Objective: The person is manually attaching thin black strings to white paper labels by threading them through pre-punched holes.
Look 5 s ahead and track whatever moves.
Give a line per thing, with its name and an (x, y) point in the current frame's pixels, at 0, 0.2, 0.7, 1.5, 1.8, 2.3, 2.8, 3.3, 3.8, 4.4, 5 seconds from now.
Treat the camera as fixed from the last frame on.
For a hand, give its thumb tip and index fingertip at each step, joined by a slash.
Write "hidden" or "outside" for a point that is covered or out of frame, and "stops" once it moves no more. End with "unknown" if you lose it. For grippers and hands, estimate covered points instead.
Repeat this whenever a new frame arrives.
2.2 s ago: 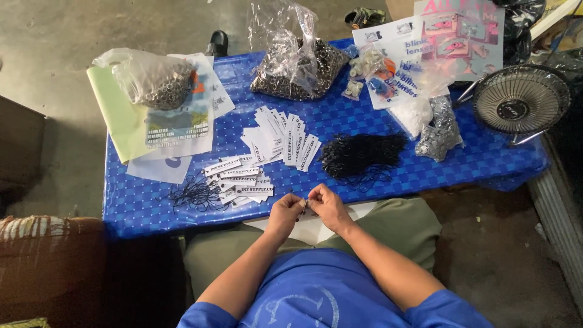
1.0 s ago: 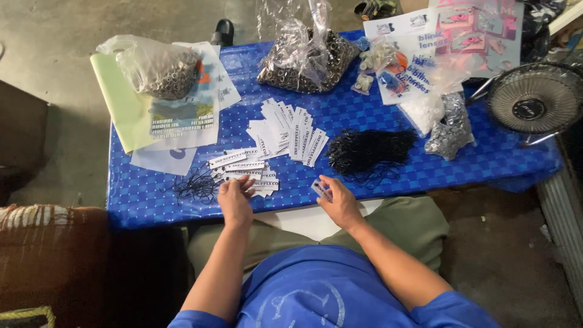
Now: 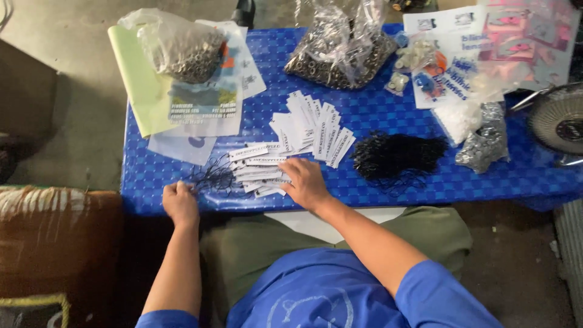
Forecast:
thin black string: hidden hidden hidden hidden hidden (366, 174) (376, 179) (349, 195) (343, 205) (336, 205) (346, 187)
left hand: (181, 183)/(185, 186) (179, 187)/(181, 189) (198, 179)/(188, 165) (325, 216)/(331, 204) (326, 218)/(331, 206) (326, 219)/(330, 207) (324, 217)/(331, 206) (345, 200)/(345, 194) (343, 216)/(343, 211) (305, 217)/(307, 209) (319, 194)/(314, 188)
right hand: (281, 184)/(279, 167) (318, 195)/(315, 186) (370, 191)/(371, 182) (365, 188)/(369, 179) (367, 185)/(371, 183) (365, 182)/(367, 177) (379, 179)/(378, 184) (349, 201)/(348, 202) (357, 191)/(349, 192) (366, 189)/(364, 182) (368, 182)/(368, 172)

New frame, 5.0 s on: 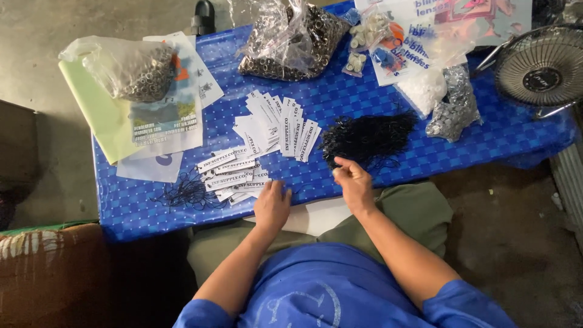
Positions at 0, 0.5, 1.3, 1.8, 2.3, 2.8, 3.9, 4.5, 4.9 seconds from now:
white printed paper label: hidden hidden (271, 130) (284, 175) (297, 192) (305, 199) (288, 201) (297, 213) (295, 214)
thin black string: (315, 179) (307, 182) (306, 184) (307, 186) (304, 187) (318, 183) (300, 192) (303, 190) (295, 195)
left hand: (288, 192)/(283, 186) (292, 148)/(278, 143) (274, 134)/(272, 143) (287, 185)/(283, 172) (296, 200)/(300, 191) (303, 218)/(296, 182) (286, 191)/(290, 180) (296, 198)/(304, 191) (294, 199)/(295, 201)
right hand: (335, 171)/(335, 161) (323, 178)/(316, 173) (321, 179)/(321, 179) (318, 178)/(320, 183) (309, 184)/(312, 188) (319, 183)/(317, 184) (307, 190)/(309, 194) (308, 190)/(312, 196) (300, 199)/(304, 203)

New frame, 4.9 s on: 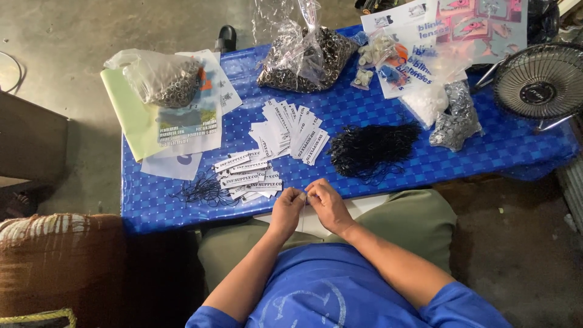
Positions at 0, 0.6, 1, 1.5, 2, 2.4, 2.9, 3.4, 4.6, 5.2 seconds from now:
white printed paper label: (303, 210) (305, 202) (318, 186) (323, 186) (317, 194) (309, 203) (311, 206) (295, 189) (245, 170) (245, 170)
thin black string: (304, 192) (300, 195) (299, 187) (293, 181) (276, 187) (288, 198) (291, 206) (258, 191) (206, 180) hidden
left hand: (303, 196)/(304, 199) (293, 191)/(299, 197) (282, 187)/(290, 189) (250, 181)/(253, 184) (244, 184)/(243, 187) (297, 192)/(288, 173) (308, 207)/(304, 204) (277, 190)/(279, 193) (240, 177)/(223, 165) (308, 223)/(310, 201)
right hand: (309, 196)/(312, 199) (298, 205)/(300, 199) (313, 190)/(309, 184) (320, 187)/(314, 175) (307, 200)/(311, 183) (298, 207)/(301, 181) (301, 213)/(303, 182) (305, 202)/(309, 176) (315, 192)/(314, 171) (310, 185)/(313, 163)

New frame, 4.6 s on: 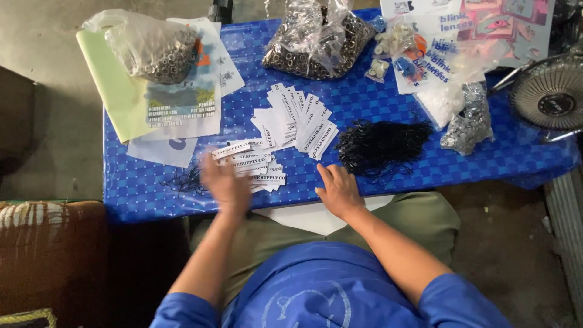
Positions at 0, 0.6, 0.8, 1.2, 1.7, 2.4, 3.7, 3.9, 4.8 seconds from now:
white printed paper label: hidden hidden hidden (315, 147) (315, 151) (311, 172) stops
white printed paper label: (323, 141) (324, 146) (324, 150) stops
thin black string: hidden hidden hidden hidden hidden (357, 170) (328, 188) (323, 192) (334, 198)
left hand: (239, 168)/(222, 155) (310, 221)/(313, 198) (310, 221)/(313, 199) (304, 184)/(317, 165) (314, 165)/(314, 151) (312, 185)/(302, 176) (323, 191)/(328, 186) (317, 192)/(320, 190) (316, 220)/(318, 216)
right hand: (318, 189)/(319, 167) (314, 181)/(319, 158) (317, 187)/(319, 164) (319, 192)/(318, 173) (322, 190)/(321, 177) (356, 182)/(358, 173) (327, 195)/(328, 197) (325, 198)/(327, 203) (356, 180)/(350, 176)

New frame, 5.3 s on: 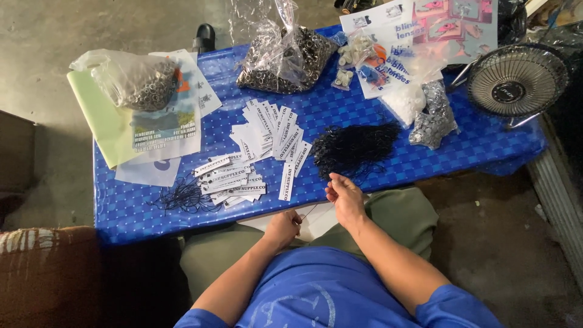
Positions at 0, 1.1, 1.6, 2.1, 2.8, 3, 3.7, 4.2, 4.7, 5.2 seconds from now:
white printed paper label: (287, 181) (285, 173) (302, 195) (299, 209) (303, 208) (303, 211) (304, 222) (300, 211) (309, 203) (307, 216)
thin black string: (314, 202) (306, 200) (305, 198) (305, 199) (304, 204) (304, 205) (302, 201) (295, 194) (286, 190) (266, 197)
left hand: (298, 227)/(300, 224) (288, 175)/(281, 176) (299, 199)/(297, 196) (301, 203)/(305, 196) (299, 210)/(303, 202) (299, 207)/(306, 202) (298, 205)/(299, 209) (294, 195)/(289, 197) (266, 186)/(271, 187) (226, 185)/(227, 186)
right hand: (334, 179)/(331, 177) (309, 199)/(307, 203) (307, 202)/(308, 207) (309, 203)/(308, 210) (309, 207)/(307, 212) (310, 207)/(308, 211) (307, 208)/(306, 215) (297, 211)/(297, 205) (311, 201)/(310, 195) (307, 220)/(304, 212)

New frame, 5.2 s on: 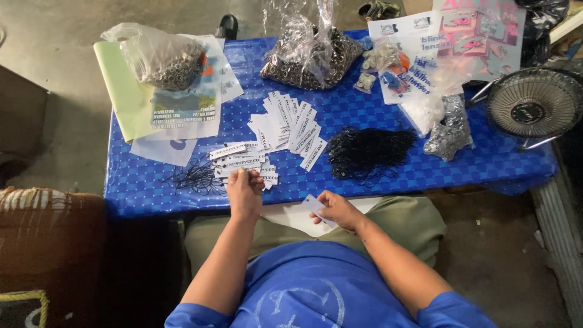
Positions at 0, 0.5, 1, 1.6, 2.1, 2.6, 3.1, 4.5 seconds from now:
white printed paper label: (318, 210) (305, 196) (241, 167) (236, 164) stops
thin black string: (280, 187) (262, 187) (195, 173) (200, 172) hidden hidden hidden hidden
thin black string: hidden hidden hidden hidden (341, 174) (344, 174) (349, 175) (319, 183)
left hand: (243, 169)/(244, 170) (215, 182)/(213, 184) (162, 171)/(160, 173) (259, 182)/(257, 167) (308, 199)/(310, 189) (307, 201)/(312, 189) (307, 201)/(311, 189) (312, 196)/(313, 187)
right hand: (318, 214)/(316, 205) (300, 193)/(294, 192) (256, 172)/(253, 151) (322, 195)/(319, 193) (343, 179)/(343, 175) (345, 176)/(345, 176) (349, 177)/(349, 176) (322, 192)/(319, 177)

